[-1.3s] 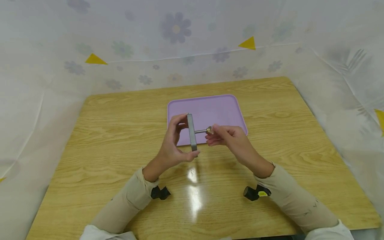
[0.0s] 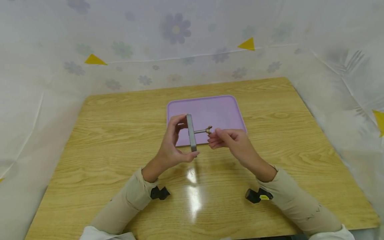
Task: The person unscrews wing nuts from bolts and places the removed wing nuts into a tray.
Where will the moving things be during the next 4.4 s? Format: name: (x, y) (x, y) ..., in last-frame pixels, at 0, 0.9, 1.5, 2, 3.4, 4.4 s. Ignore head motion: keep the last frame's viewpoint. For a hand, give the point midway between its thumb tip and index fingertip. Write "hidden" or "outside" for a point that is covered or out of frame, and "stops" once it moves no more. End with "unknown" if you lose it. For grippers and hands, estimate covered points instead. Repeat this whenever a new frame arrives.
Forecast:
gray square metal plate with bolt: (192, 133) (194, 134) (195, 135) (194, 134) (204, 158) (196, 161)
small brass wing nut: (209, 130) (210, 131) (210, 133) (210, 132) (223, 127) (223, 125)
left hand: (195, 133) (197, 133) (198, 135) (197, 133) (205, 157) (194, 161)
right hand: (215, 134) (213, 131) (212, 132) (212, 131) (225, 128) (224, 127)

